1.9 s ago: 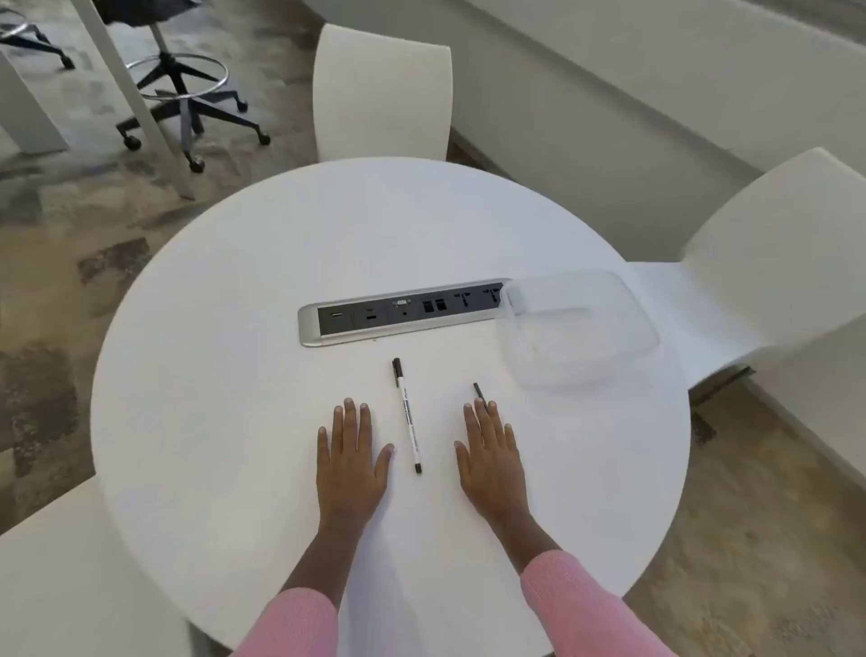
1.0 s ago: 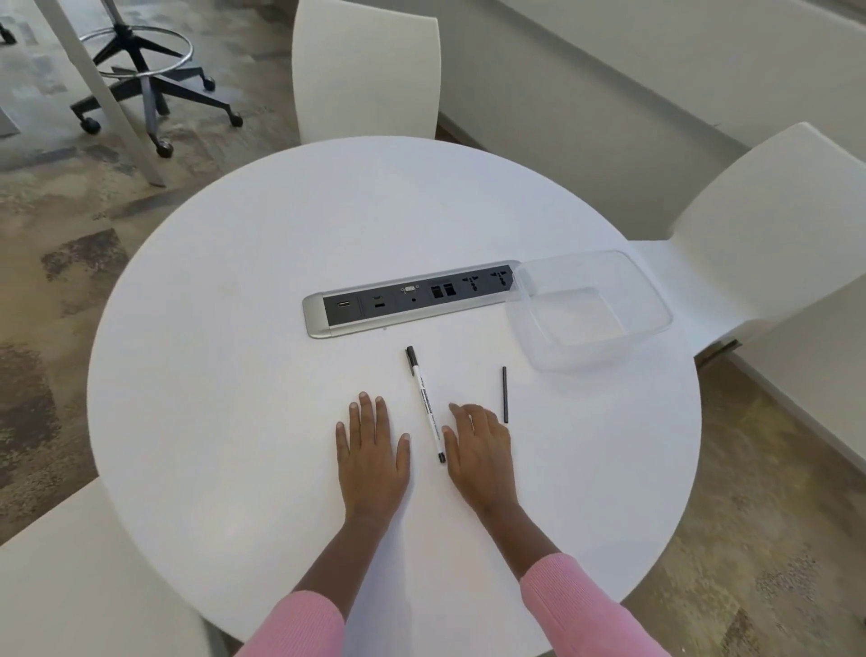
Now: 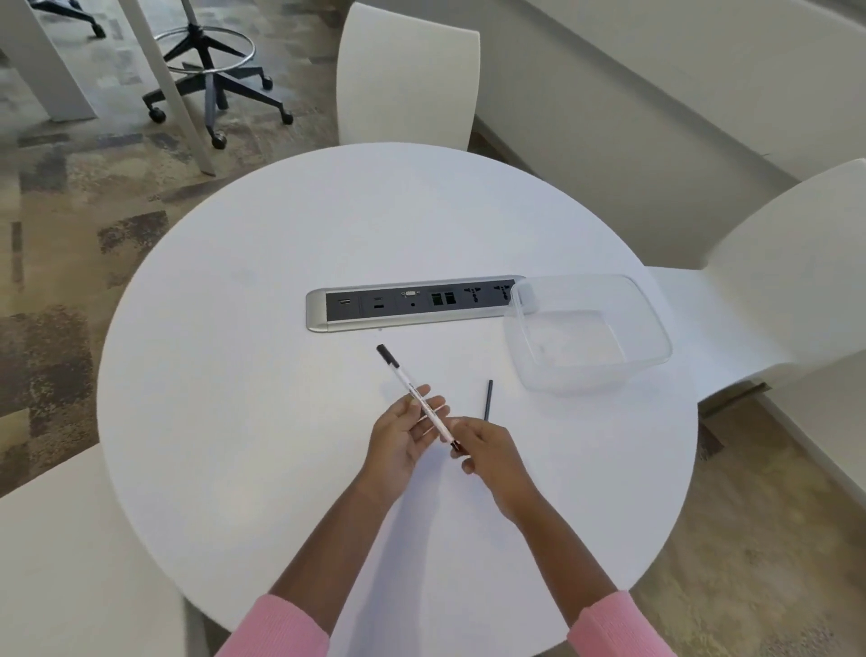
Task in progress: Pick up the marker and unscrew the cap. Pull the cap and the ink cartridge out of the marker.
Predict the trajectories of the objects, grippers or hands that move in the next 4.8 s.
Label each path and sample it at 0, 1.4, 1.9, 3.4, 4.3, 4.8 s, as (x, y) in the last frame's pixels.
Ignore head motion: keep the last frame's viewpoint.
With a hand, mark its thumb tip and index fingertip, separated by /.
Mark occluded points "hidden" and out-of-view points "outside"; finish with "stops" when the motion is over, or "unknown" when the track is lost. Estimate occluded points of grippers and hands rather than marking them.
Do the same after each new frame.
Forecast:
white marker with black cap: (418, 397) (413, 413) (398, 402) (397, 393) (397, 390) (392, 382)
left hand: (417, 401)/(431, 389) (436, 407)/(441, 405) (451, 398)/(455, 387) (455, 380)/(460, 384) (460, 377)/(463, 381) (459, 369)/(459, 372)
right hand: (452, 425)/(434, 430) (484, 407)/(485, 439) (472, 407)/(460, 402) (474, 388)/(476, 399) (480, 382)/(477, 394) (475, 372)/(470, 379)

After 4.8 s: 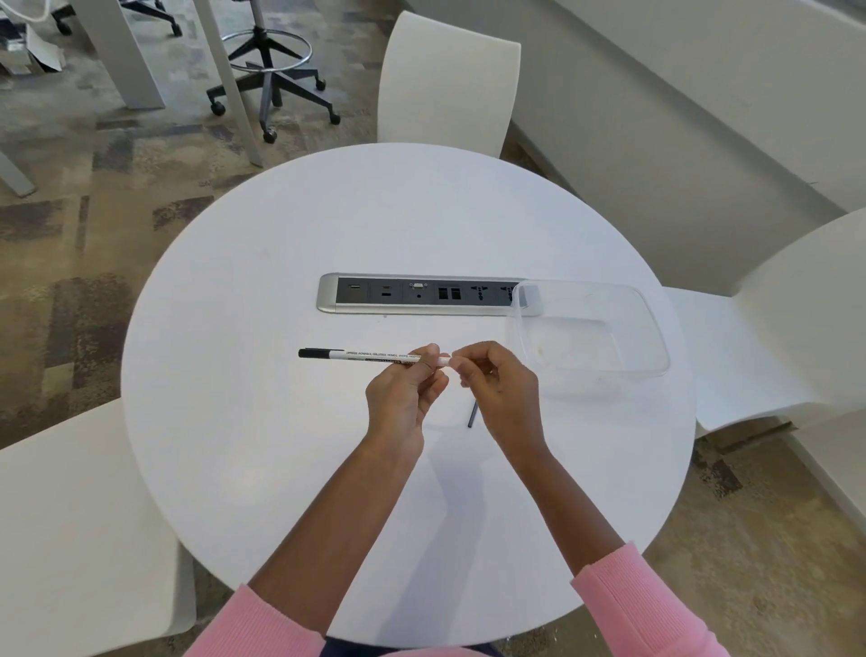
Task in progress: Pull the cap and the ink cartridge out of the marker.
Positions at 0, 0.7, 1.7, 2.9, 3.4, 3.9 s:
white marker with black cap: (377, 356) (382, 350) (376, 348) (377, 333) (378, 340) (386, 349)
left hand: (441, 351)/(440, 353) (421, 350)/(426, 346) (423, 347)/(426, 346) (431, 333)/(424, 330) (432, 338)/(425, 334) (431, 341)/(426, 336)
right hand: (455, 354)/(450, 360) (461, 352)/(450, 386) (463, 365)/(461, 367) (460, 353)/(457, 361) (462, 346)/(458, 356) (470, 347)/(469, 348)

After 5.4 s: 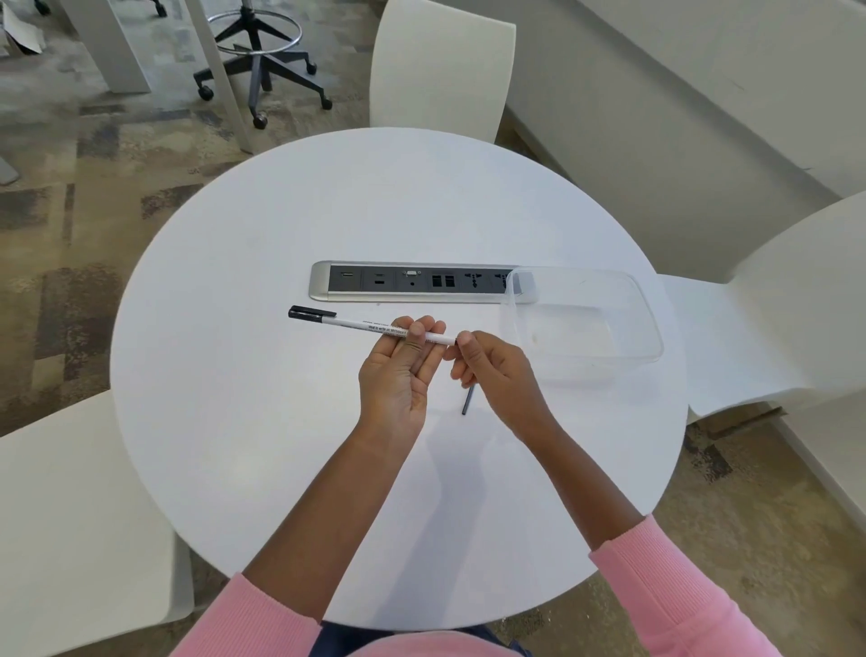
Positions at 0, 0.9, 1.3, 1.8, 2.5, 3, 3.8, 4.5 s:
white marker with black cap: (375, 326) (383, 327) (382, 330) (387, 328) (390, 329) (391, 331) (384, 336) (386, 344)
left hand: (421, 323)/(418, 320) (398, 319)/(407, 308) (397, 324)/(404, 314) (396, 325)/(396, 324) (395, 323)/(395, 329) (398, 329)/(400, 327) (404, 338)/(407, 328) (373, 323)/(396, 315)
right hand: (459, 333)/(445, 361) (461, 348)/(455, 341) (462, 349)/(458, 340) (470, 343)/(464, 345) (475, 347)/(472, 336) (472, 341)/(466, 340) (468, 349)/(464, 335) (468, 352)/(461, 349)

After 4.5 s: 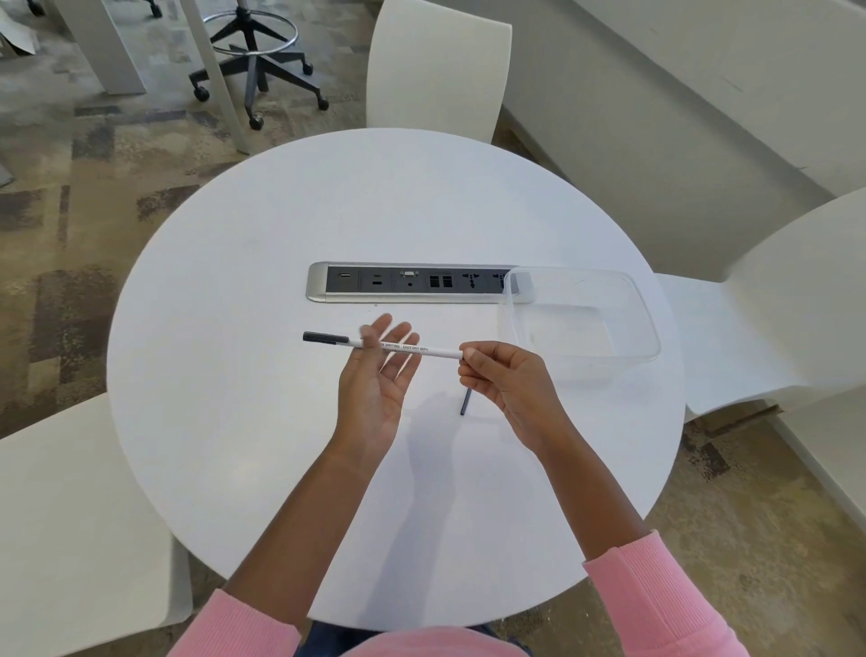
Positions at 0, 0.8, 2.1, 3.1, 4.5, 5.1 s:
white marker with black cap: (384, 345) (389, 363) (386, 358) (377, 355) (371, 356) (369, 355)
left hand: (371, 324)/(394, 316) (359, 337)/(391, 332) (421, 355)/(432, 346) (407, 353)/(412, 354) (423, 368)/(427, 366) (420, 360)/(420, 366)
right hand: (466, 353)/(459, 349) (467, 378)/(463, 361) (465, 366)/(457, 371) (449, 380)/(445, 382) (442, 382)/(448, 399) (449, 394)/(447, 388)

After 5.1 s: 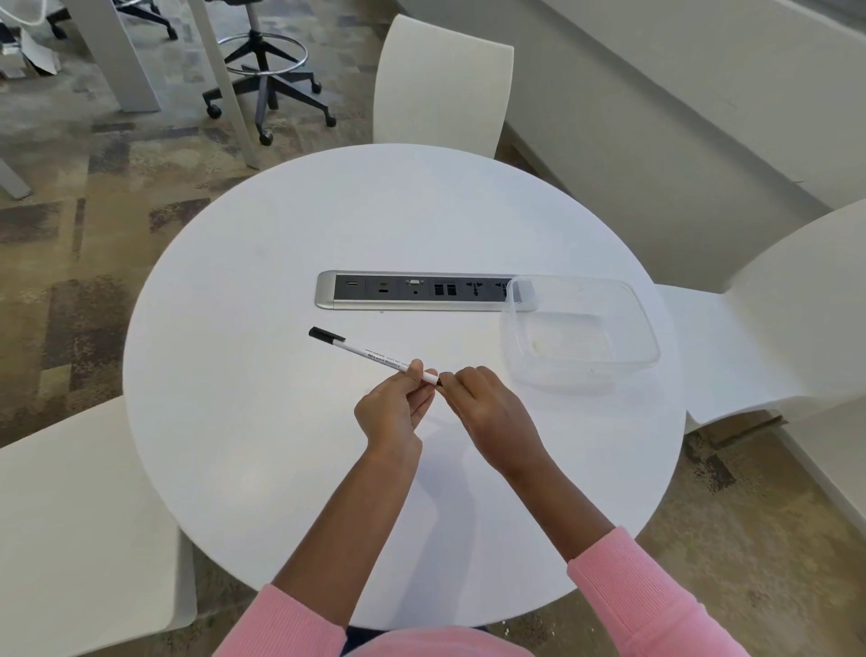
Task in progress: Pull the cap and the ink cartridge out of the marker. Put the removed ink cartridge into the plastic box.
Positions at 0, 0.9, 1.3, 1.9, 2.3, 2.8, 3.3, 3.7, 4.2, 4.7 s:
white marker with black cap: (376, 358) (367, 350) (373, 354) (366, 357) (289, 358) (317, 369) (336, 373) (337, 376) (338, 375) (408, 384)
small black end cap: (440, 382) (439, 380) (438, 379) (462, 379) (477, 380) (456, 392) (447, 394) (444, 389) (436, 386) (423, 375)
left hand: (426, 362)/(425, 368) (414, 354)/(415, 361) (421, 359)/(425, 368) (414, 364)/(414, 367) (340, 344)/(342, 353) (362, 360)/(366, 369) (379, 373)/(382, 379) (377, 380)/(379, 382) (376, 383)/(379, 391) (392, 401)/(405, 418)
right hand: (453, 396)/(451, 390) (432, 373)/(428, 394) (436, 356)/(431, 402) (421, 376)/(436, 403) (484, 387)/(490, 403) (465, 395)/(460, 396) (450, 399)/(453, 387) (446, 398)/(454, 390) (439, 395)/(448, 387) (395, 381)/(389, 400)

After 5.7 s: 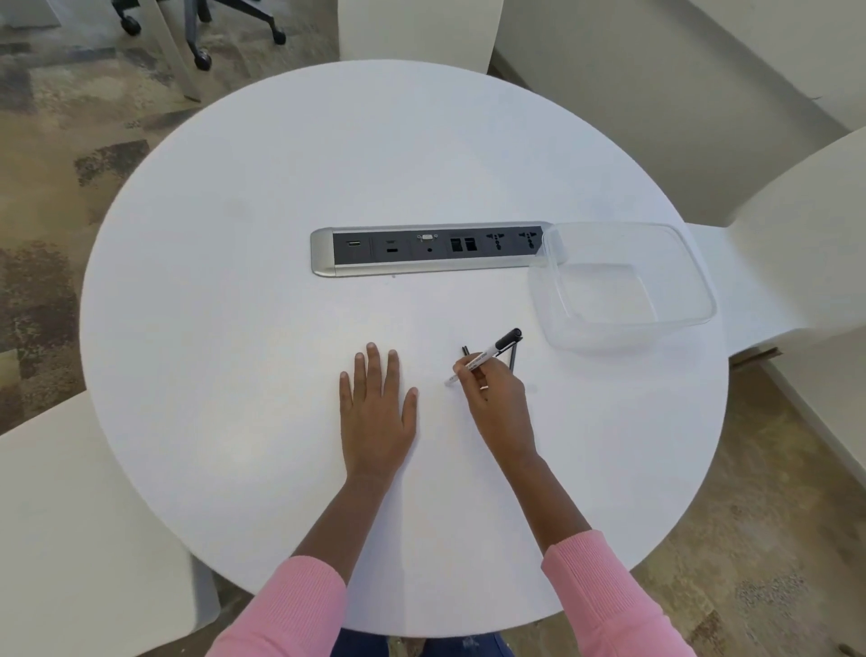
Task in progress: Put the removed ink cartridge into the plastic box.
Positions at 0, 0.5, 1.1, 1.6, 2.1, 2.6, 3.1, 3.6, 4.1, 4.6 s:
white marker with black cap: (483, 358) (485, 357) (523, 363) (492, 369) (516, 343) (518, 300) (469, 352) (456, 337) stops
dark blue ink cartridge: hidden hidden hidden hidden (436, 383) (430, 364) (430, 364) (430, 364) (425, 363) (580, 274)
left hand: (407, 391)/(386, 353) (406, 392)/(386, 354) (406, 392)/(387, 355) (407, 391)/(387, 354) (404, 391)/(387, 358) (391, 397)/(386, 355) (392, 400)/(386, 359) (392, 398)/(387, 360) (384, 395)/(381, 358) (397, 389)/(384, 365)
right hand: (461, 361)/(459, 365) (464, 363)/(459, 370) (505, 355)/(491, 362) (466, 373)/(460, 372) (485, 345)/(478, 355) (486, 313)/(483, 305) (467, 376)/(472, 362) (450, 359)/(450, 334) (454, 359)/(442, 351) (587, 288)/(579, 283)

